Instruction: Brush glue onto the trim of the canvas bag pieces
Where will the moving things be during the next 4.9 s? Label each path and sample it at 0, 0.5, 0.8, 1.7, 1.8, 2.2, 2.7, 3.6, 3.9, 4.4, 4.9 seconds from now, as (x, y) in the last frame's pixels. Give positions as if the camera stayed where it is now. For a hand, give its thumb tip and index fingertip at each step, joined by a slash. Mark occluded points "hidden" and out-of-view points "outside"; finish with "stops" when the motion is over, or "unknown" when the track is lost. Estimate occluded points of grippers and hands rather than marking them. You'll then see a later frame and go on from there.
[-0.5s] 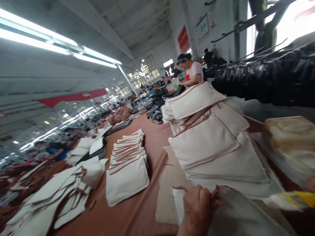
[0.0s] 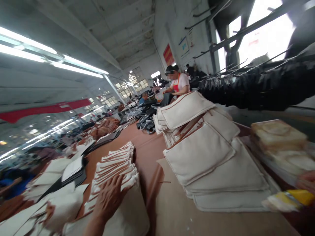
cream canvas bag piece with brown trim: (199, 153) (199, 153) (203, 153) (219, 164) (222, 166) (231, 175) (257, 193) (247, 193) (250, 197) outside (259, 202)
left hand: (130, 182)/(128, 176) (199, 132)/(198, 128) (200, 131)/(198, 131) (214, 144)/(212, 146) (216, 146)/(215, 148) (234, 153)/(225, 159) (258, 167)/(249, 167) (278, 199)/(290, 200) (287, 205)/(295, 207) outside unknown

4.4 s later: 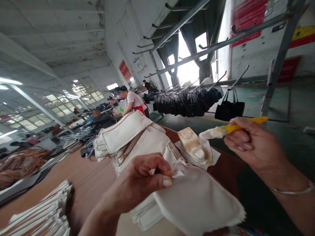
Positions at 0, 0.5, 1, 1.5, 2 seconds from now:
yellow glue brush: (231, 128) (221, 142) (198, 159) (183, 161) (189, 157)
cream canvas bag piece with brown trim: (199, 197) (158, 212) (158, 209) (161, 212) (165, 216)
right hand: (234, 121)/(237, 128) (218, 136)/(222, 143) (196, 155)/(198, 159) (178, 160)/(181, 163) (183, 155)/(186, 159)

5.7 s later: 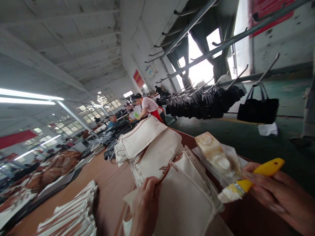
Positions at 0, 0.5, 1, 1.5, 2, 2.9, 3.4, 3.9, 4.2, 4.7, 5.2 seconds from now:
yellow glue brush: (252, 180) (256, 181) (251, 177) (250, 179) (245, 153) (237, 165) (215, 168) (215, 166) (217, 185) (222, 180) (263, 132)
cream canvas bag piece with brown trim: (180, 200) (180, 207) (181, 214) (182, 219) (189, 207) (196, 220) (203, 229) (207, 235) outside outside (181, 220)
right hand: (250, 172)/(245, 177) (252, 174)/(252, 182) (248, 174)/(249, 180) (246, 173)/(248, 179) (239, 151)/(240, 156) (233, 165)/(232, 168) (209, 166)/(212, 171) (209, 163)/(212, 168) (208, 182)/(214, 184) (214, 176)/(218, 177) (261, 124)/(263, 131)

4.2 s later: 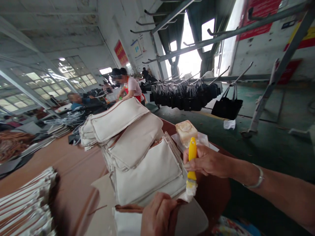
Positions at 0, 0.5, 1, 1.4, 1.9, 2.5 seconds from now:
yellow glue brush: (192, 167) (197, 162) (241, 118) (211, 147) (199, 147) (192, 141)
cream canvas bag piece with brown trim: (165, 222) (163, 220) (152, 209) (164, 199) (170, 190) (174, 194)
left hand: (172, 206)/(176, 208) (168, 201)/(172, 206) (83, 188)/(81, 178) (114, 206)/(119, 198) (165, 167)/(163, 168) (174, 175)/(175, 171)
right hand: (184, 165)/(188, 166) (190, 159)/(193, 160) (241, 111)/(242, 117) (211, 140)/(213, 148) (197, 142)/(200, 149) (186, 138)/(188, 144)

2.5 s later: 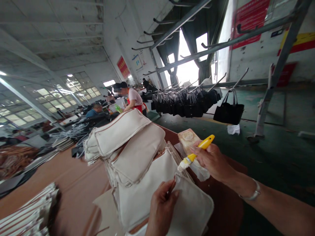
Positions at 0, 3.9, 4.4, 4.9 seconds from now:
yellow glue brush: (195, 153) hidden (234, 176) (233, 175)
cream canvas bag piece with brown trim: (122, 131) (122, 131) outside outside

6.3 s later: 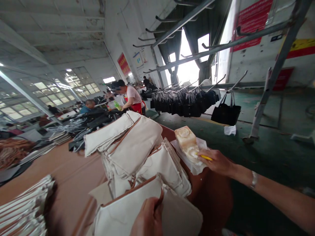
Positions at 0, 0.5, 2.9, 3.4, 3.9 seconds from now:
yellow glue brush: (204, 156) (216, 153) (233, 145) (197, 167) (182, 177)
cream canvas bag piece with brown trim: (172, 221) (171, 227) hidden (160, 232) outside
right hand: (201, 158)/(198, 158) (211, 151)/(211, 154) (228, 138)/(228, 146) (195, 161)/(198, 166) (177, 171)/(181, 177)

